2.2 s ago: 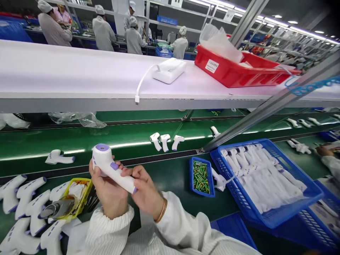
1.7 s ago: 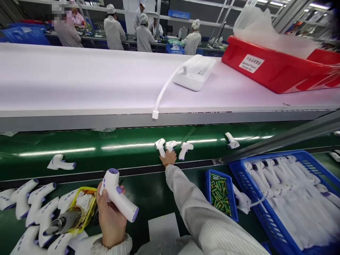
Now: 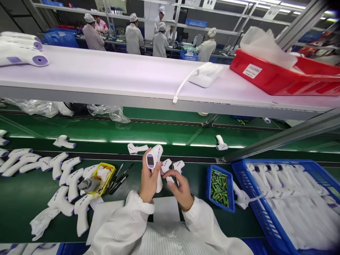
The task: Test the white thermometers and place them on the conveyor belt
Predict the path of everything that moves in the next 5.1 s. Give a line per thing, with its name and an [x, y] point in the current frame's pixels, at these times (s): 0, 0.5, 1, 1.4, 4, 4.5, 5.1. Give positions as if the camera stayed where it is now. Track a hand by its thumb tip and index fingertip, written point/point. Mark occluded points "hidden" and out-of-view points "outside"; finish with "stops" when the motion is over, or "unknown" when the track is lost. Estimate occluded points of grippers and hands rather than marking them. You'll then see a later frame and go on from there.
white and purple thermometer: [155, 163] [173, 216] [137, 247] [137, 243] hidden hidden [192, 210]
left hand: [161, 160]/[153, 149] [188, 230]/[173, 183] [130, 193]/[147, 199] [132, 190]/[142, 187] unknown
right hand: [167, 179]/[165, 175] [181, 186]/[171, 175] outside outside [211, 192]/[214, 192] [208, 189]/[210, 187] [241, 191]/[230, 191]

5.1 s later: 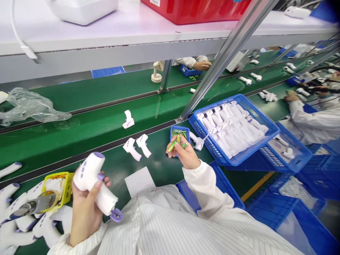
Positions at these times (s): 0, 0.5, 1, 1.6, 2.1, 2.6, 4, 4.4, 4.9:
white and purple thermometer: [96, 183] [109, 179] [109, 178] [108, 174] [90, 179] [94, 183] [110, 154] [110, 157] [110, 157]
white and purple thermometer: [128, 120] [128, 120] [128, 120] [128, 120] [128, 120] [128, 120] [71, 136] [74, 135] [100, 153]
green battery: [172, 147] [137, 182] [134, 172] [113, 189] [81, 227] [108, 197] hidden hidden hidden
green battery: [184, 145] [163, 177] [151, 178] [137, 179] [99, 221] [64, 248] hidden hidden hidden
left hand: [103, 176]/[87, 168] [134, 188]/[77, 161] [125, 177]/[90, 155] [96, 168]/[107, 159] [70, 180]/[82, 166] [73, 181]/[87, 168] [74, 142]/[70, 140] [71, 136]/[72, 134] [69, 164]/[71, 150]
right hand: [173, 139]/[171, 143] [145, 177]/[144, 172] [180, 126]/[180, 124] [128, 186]/[127, 185] [96, 232]/[86, 228] [85, 237]/outside [109, 165]/[112, 159] [116, 154]/[117, 158] [100, 164]/[91, 152]

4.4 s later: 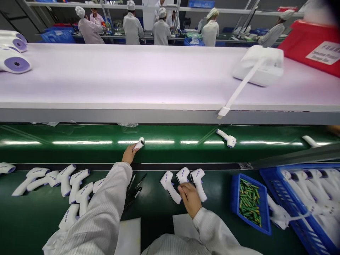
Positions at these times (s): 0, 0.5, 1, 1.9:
white and purple thermometer: [139, 145] [175, 195] outside outside
left hand: [140, 147]/[139, 145] [170, 205]/[156, 176] outside/[207, 244] outside
right hand: [178, 187]/[175, 191] [182, 209]/[179, 191] [227, 250]/[207, 220] outside/[219, 254]

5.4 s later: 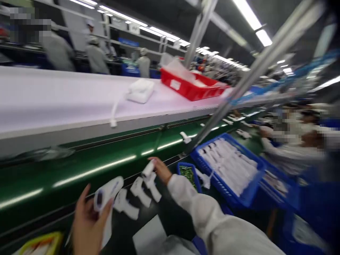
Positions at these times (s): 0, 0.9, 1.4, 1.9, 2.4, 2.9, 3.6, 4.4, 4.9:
white and purple thermometer: [108, 202] [24, 225] stops
white and purple thermometer: [149, 169] [144, 211] outside outside outside outside outside [96, 209] [98, 191]
left hand: [109, 196]/[89, 186] [135, 209]/[135, 192] outside/[140, 222] outside/[150, 251] outside outside/[143, 250] [100, 244]/[115, 235] [74, 214]/[93, 198] [83, 194]/[98, 183]
right hand: [152, 161]/[149, 160] [155, 189]/[149, 189] [152, 227]/[140, 213] outside/[143, 244] outside/[141, 251] outside/[140, 242] outside [125, 219]/[127, 208] [117, 197]/[122, 197]

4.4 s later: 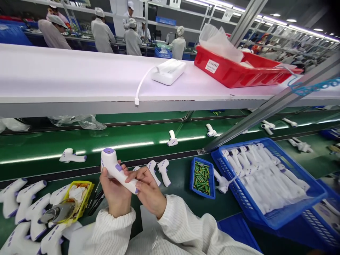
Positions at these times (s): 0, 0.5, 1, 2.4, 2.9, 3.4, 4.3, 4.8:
white and purple thermometer: [118, 170] [121, 157] [116, 169] [60, 178] stops
white and purple thermometer: [172, 139] [172, 139] [161, 138] [151, 182] [146, 244] outside outside [97, 247]
left hand: [104, 169]/[117, 162] [111, 158]/[122, 152] [106, 165]/[109, 159] [153, 193]/[149, 170] [157, 245]/[146, 197] outside/[149, 216] [148, 254]/[136, 210] [107, 197]/[114, 189]
right hand: [137, 184]/[141, 178] [134, 166]/[138, 168] [155, 144]/[155, 141] [159, 166]/[156, 169] [160, 204]/[151, 191] [159, 218]/[151, 206] [149, 237]/[145, 203] outside

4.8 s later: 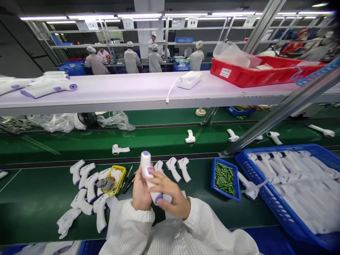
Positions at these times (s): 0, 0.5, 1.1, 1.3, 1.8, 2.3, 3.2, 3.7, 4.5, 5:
white and purple thermometer: [150, 176] [143, 151] [142, 157] [142, 158] [149, 141] [153, 143] [144, 151] stops
white and purple thermometer: [190, 137] [190, 137] [181, 135] [178, 135] [185, 154] [182, 167] [178, 182] [176, 186] [174, 184] [151, 173]
right hand: [156, 199]/[150, 183] [160, 160]/[156, 163] [173, 142]/[172, 139] [171, 140]/[171, 138] [189, 140]/[185, 143] [185, 157]/[185, 157] [185, 167]/[179, 161] [185, 171]/[178, 165] [181, 179]/[175, 164] [155, 201]/[147, 187]

